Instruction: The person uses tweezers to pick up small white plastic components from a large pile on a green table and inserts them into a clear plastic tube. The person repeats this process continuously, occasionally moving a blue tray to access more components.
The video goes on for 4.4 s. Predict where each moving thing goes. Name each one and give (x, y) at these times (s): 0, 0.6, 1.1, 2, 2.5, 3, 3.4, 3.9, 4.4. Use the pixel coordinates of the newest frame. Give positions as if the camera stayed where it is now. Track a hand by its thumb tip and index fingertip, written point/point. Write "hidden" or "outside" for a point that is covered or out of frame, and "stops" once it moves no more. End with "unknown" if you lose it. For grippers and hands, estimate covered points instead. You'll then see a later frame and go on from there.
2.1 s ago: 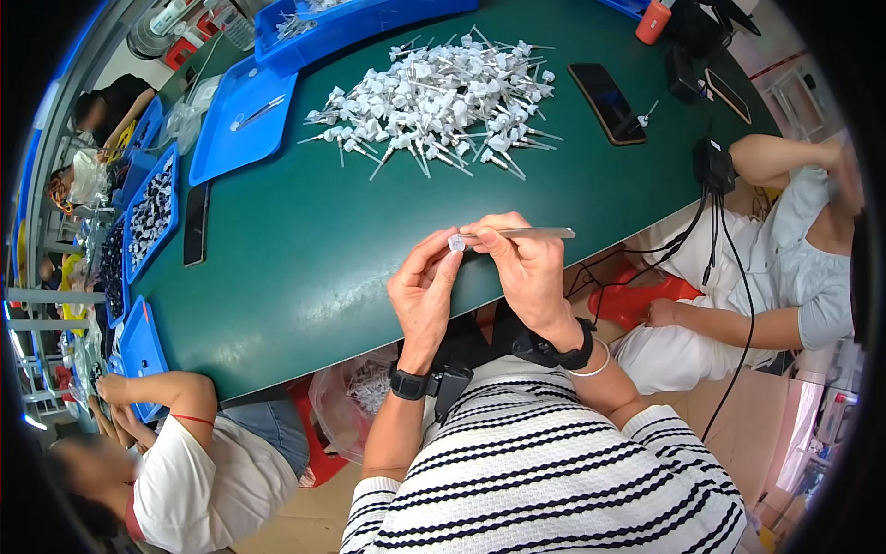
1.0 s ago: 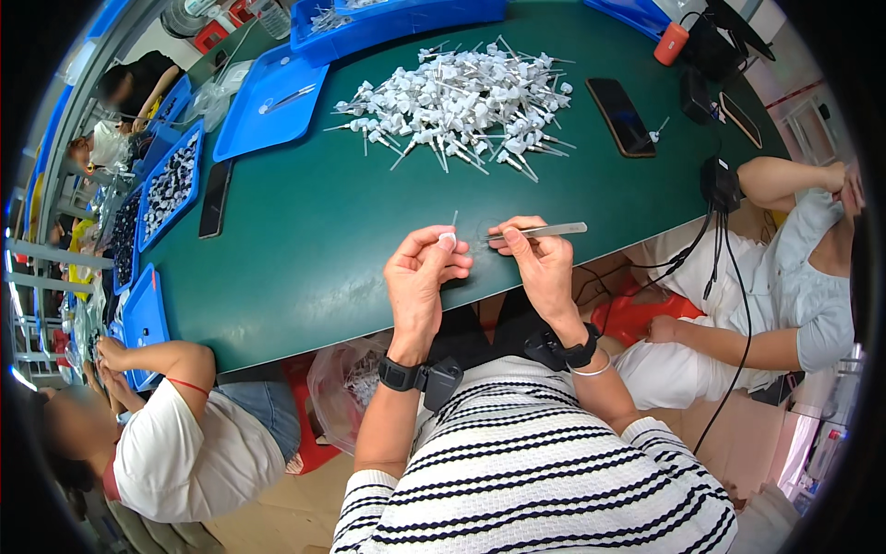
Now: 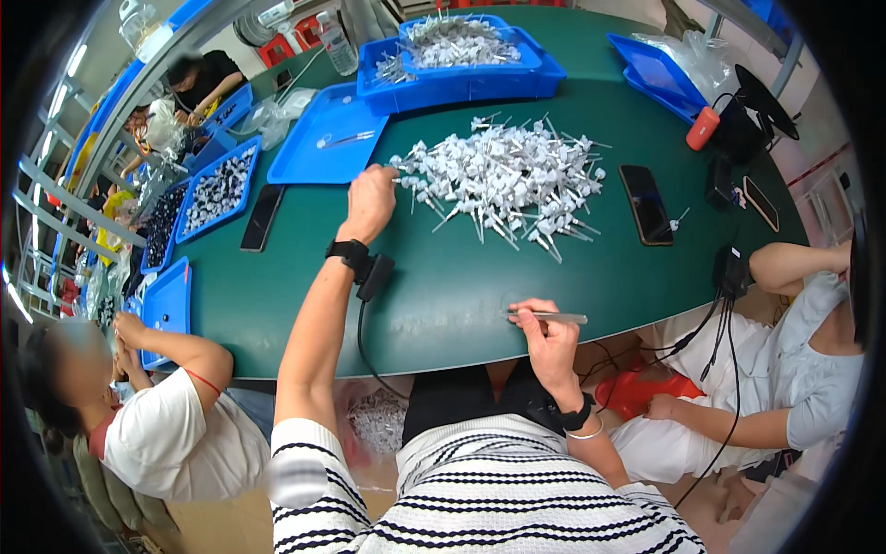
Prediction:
white plastic component with thin tube: (393, 170) (475, 298) (493, 298) stops
left hand: (390, 180)/(394, 176) (477, 305)/(466, 300) (487, 305)/(493, 290) stops
right hand: (521, 311)/(521, 308) (518, 308)/(504, 296) (531, 301)/(522, 288) stops

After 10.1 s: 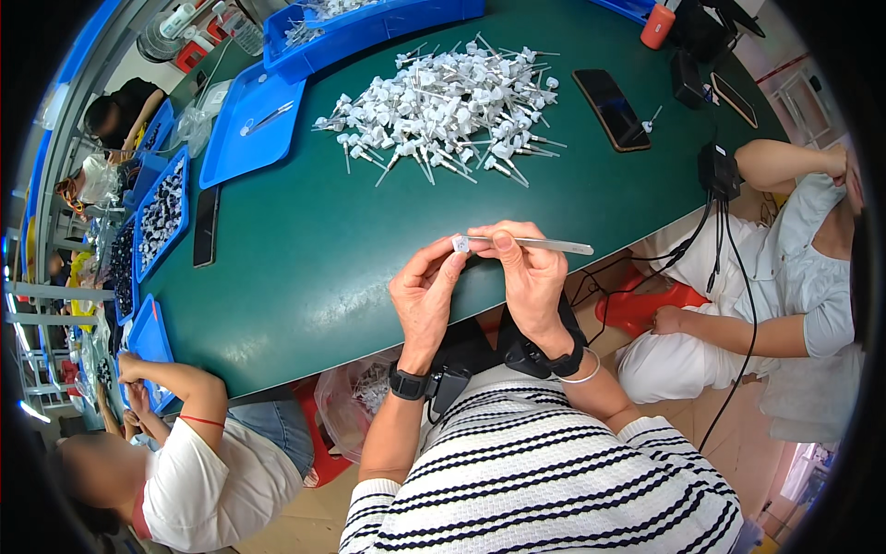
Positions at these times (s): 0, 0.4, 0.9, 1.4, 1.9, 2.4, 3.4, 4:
metal tweezers: (530, 242) (529, 240) (525, 242) (524, 240) (539, 259) (533, 319) (513, 289) (517, 296)
white plastic component with thin tube: (461, 244) (461, 244) (460, 245) (451, 240) (438, 260) (432, 289) (440, 273) (440, 277)
left hand: (458, 256)/(454, 237) (460, 257)/(455, 237) (457, 255)/(455, 238) (450, 252)/(448, 233) (439, 258)/(445, 250) (431, 297)/(436, 272) (438, 280)/(443, 262) (437, 285)/(443, 266)
right hand: (501, 235)/(486, 232) (496, 234)/(484, 232) (491, 235)/(481, 234) (485, 237)/(481, 233) (513, 254)/(506, 251) (493, 312)/(484, 294) (469, 285)/(462, 269) (470, 288)/(465, 277)

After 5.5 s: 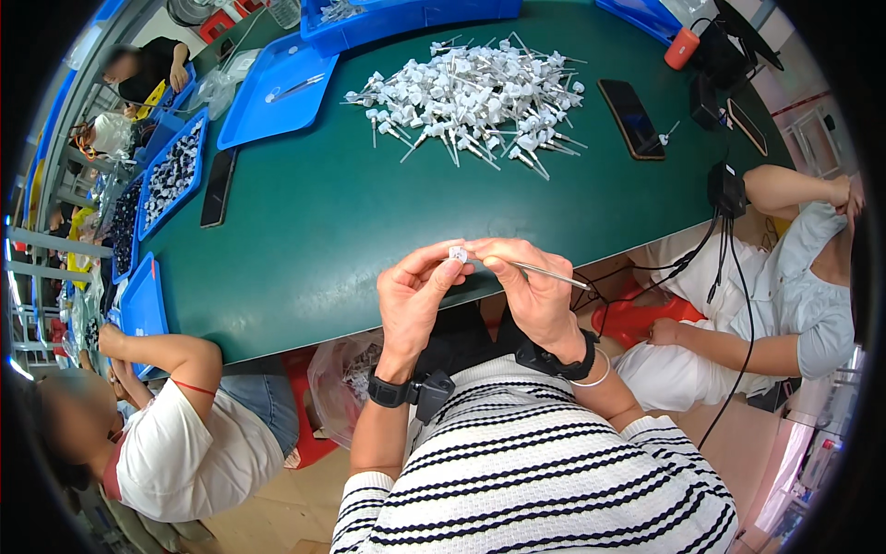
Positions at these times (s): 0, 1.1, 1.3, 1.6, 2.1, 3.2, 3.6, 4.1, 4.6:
metal tweezers: (530, 269) (546, 254) (546, 254) (542, 255) (535, 262) (535, 252) stops
white plastic component with thin tube: hidden hidden hidden (375, 122) (450, 238) (467, 243) stops
left hand: (455, 260)/(458, 242) (331, 349)/(327, 336) (343, 143)/(342, 145) (376, 129)/(369, 137) (441, 257)/(447, 234) (474, 254)/(469, 234) stops
right hand: (486, 260)/(482, 249) (517, 246)/(516, 237) (516, 248)/(515, 238) (514, 249)/(515, 240) (498, 260)/(491, 244) (499, 244)/(491, 232) (498, 241)/(489, 232) (493, 242)/(487, 234) (487, 244)/(484, 237)

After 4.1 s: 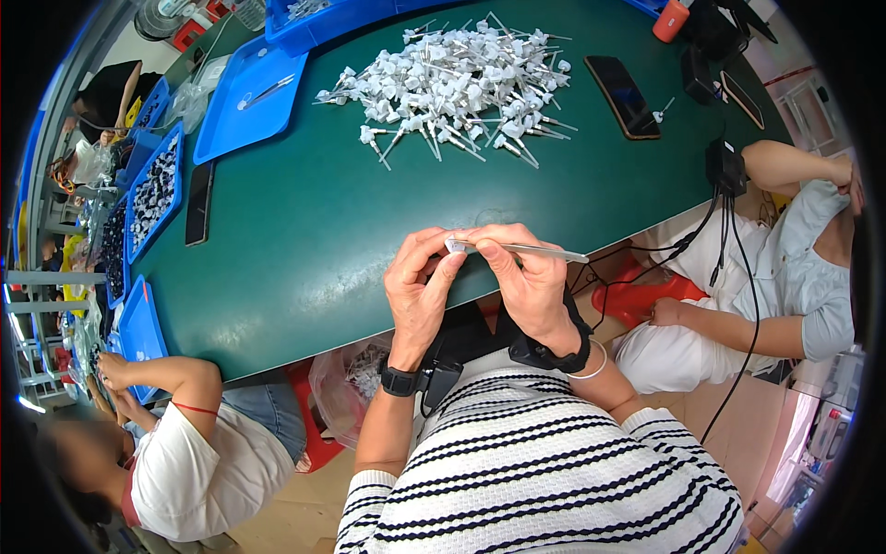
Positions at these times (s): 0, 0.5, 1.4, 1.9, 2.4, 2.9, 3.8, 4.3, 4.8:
metal tweezers: (525, 249) (521, 250) (525, 246) (524, 248) (524, 246) (525, 245) (506, 241) (549, 235) (550, 228)
right hand: (480, 244)/(473, 235) (475, 246)/(471, 238) (486, 238)/(473, 230) (485, 239)/(473, 232) (483, 240)/(475, 233) (483, 240)/(475, 235) (467, 241)/(467, 234) (512, 232)/(506, 228) (522, 226)/(515, 227)

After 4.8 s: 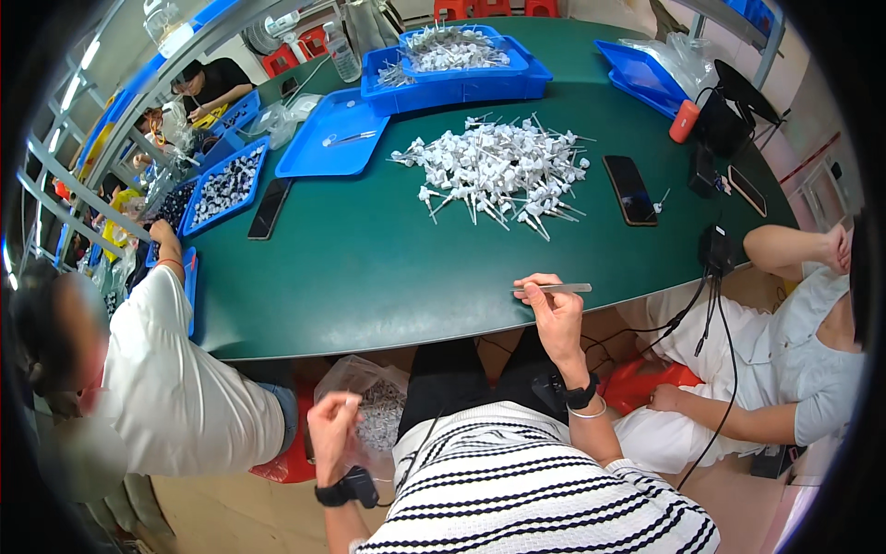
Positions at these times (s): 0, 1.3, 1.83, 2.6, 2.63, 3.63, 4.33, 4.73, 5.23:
metal tweezers: (551, 288) (541, 319) (541, 305) (584, 281) (583, 281) (573, 286) (579, 298) (661, 199) (612, 89)
shallow blue tray: (462, 53) (456, 59) (418, 64) (500, 54) (503, 56) (575, 60) (623, 55) stops
large deep blue bin: (455, 80) (455, 80) (455, 80) (455, 80) (455, 80) (455, 80) (455, 80) (461, 75) (445, 40)
left hand: (355, 401)/(358, 401) (400, 70)/(400, 72) (347, 64)/(354, 52) (415, 66)/(458, 41) (413, 67)/(456, 42) (507, 69)/(509, 68) (389, 61)/(381, 60) (374, 96)/(371, 97) (363, 93)/(355, 68)
right hand: (529, 282)/(524, 285) (514, 313)/(519, 301) (517, 301)/(519, 296) (564, 271)/(563, 270) (564, 271)/(563, 270) (554, 277)/(555, 272) (556, 288)/(561, 282) (638, 182)/(629, 184) (607, 76)/(602, 82)

